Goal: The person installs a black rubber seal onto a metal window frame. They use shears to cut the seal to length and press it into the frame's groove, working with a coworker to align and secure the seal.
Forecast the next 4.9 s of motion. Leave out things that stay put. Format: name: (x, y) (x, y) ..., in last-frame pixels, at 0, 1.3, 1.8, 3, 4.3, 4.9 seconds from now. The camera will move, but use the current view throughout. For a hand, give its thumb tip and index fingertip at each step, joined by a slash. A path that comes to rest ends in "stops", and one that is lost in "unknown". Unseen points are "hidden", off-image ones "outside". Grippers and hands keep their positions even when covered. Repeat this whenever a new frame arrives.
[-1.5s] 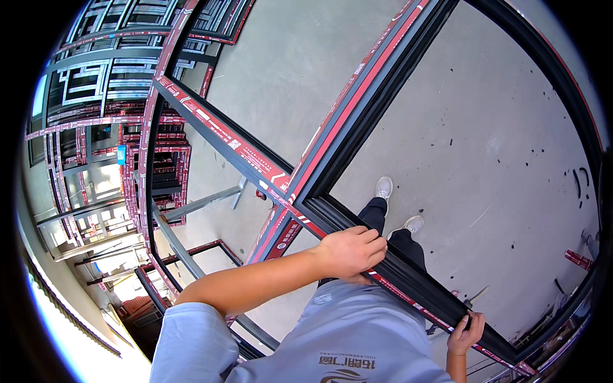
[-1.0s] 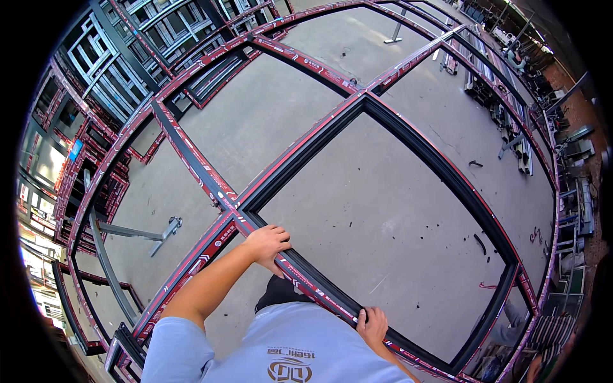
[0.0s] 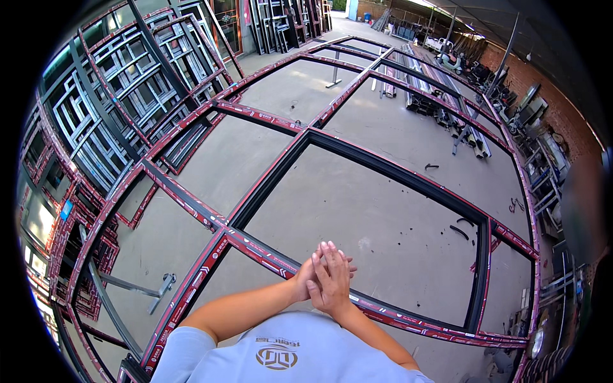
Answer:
left hand: (321, 244)/(347, 260) (339, 336)/(338, 341) (399, 363)/(394, 366) outside unknown
right hand: (317, 277)/(324, 250) outside outside unknown

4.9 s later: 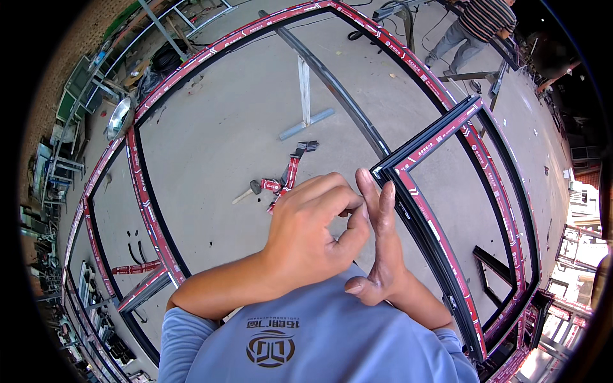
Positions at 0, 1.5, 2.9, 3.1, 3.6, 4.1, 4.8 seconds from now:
small black window sash frame with red tape: (465, 230) (465, 230) (498, 247) (496, 248) (519, 245) (521, 320) outside
left hand: (350, 209)/(352, 209) (408, 181)/(402, 179) (497, 129)/(493, 134) (492, 133)/(490, 137) (500, 94)/(500, 99) (552, 104)/(550, 112) outside
right hand: (341, 293)/(389, 176) (421, 237)/(427, 228) (470, 323)/(457, 321) (466, 324)/(455, 322) (472, 320)/(464, 318) (429, 370)/(422, 359) (231, 360)/(241, 354)

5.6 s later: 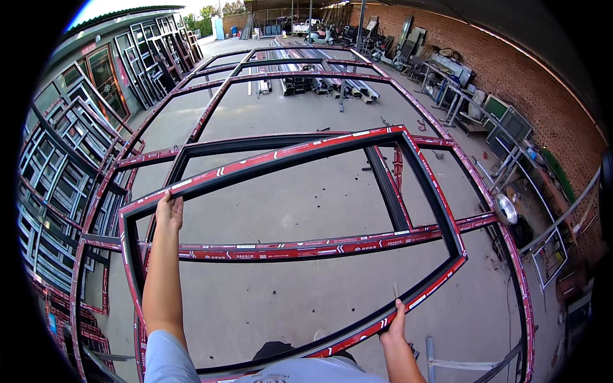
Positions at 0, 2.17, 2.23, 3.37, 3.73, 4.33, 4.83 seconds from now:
small black window sash frame with red tape: (292, 254) (236, 248) (236, 250) (248, 250) (250, 251) (248, 254) (257, 258)
left hand: (166, 189)/(171, 190) (153, 239)/(140, 233) (154, 244)/(143, 238) (155, 239)/(151, 233) (159, 242)/(154, 236) (155, 243)/(151, 236) (156, 242)/(149, 232)
right hand: (398, 300)/(389, 301) (370, 305)/(367, 312) (378, 301)/(376, 308) (402, 308)/(399, 309) (404, 307)/(401, 309) (393, 307)/(393, 311) (385, 305)/(381, 312)

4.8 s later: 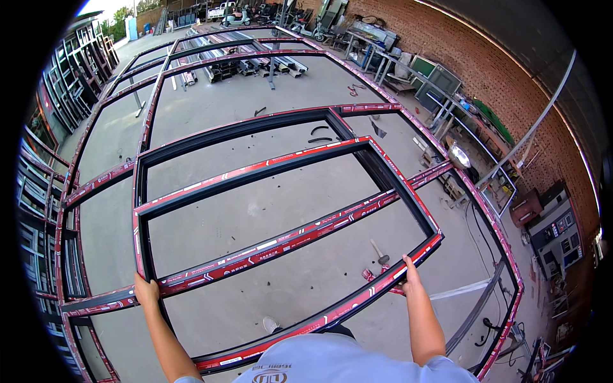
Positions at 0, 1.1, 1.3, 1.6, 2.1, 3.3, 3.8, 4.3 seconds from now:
small black window sash frame with red tape: (283, 254) (354, 224) (367, 222) (361, 217) (346, 221) (339, 216) (332, 219) (327, 226)
left hand: (152, 281)/(139, 272) (398, 273)/(379, 280) (395, 267)/(381, 281) (381, 260)/(372, 280) (375, 266)/(373, 286) (388, 276)/(385, 280) (385, 281)/(375, 296) (387, 279)/(381, 291)
right hand: (406, 255)/(400, 263) (411, 276)/(397, 279) (417, 278)/(409, 277) (432, 252)/(427, 253) (429, 212)/(423, 207) (335, 159)/(316, 150) (335, 156)/(323, 152) (323, 156)/(314, 160)

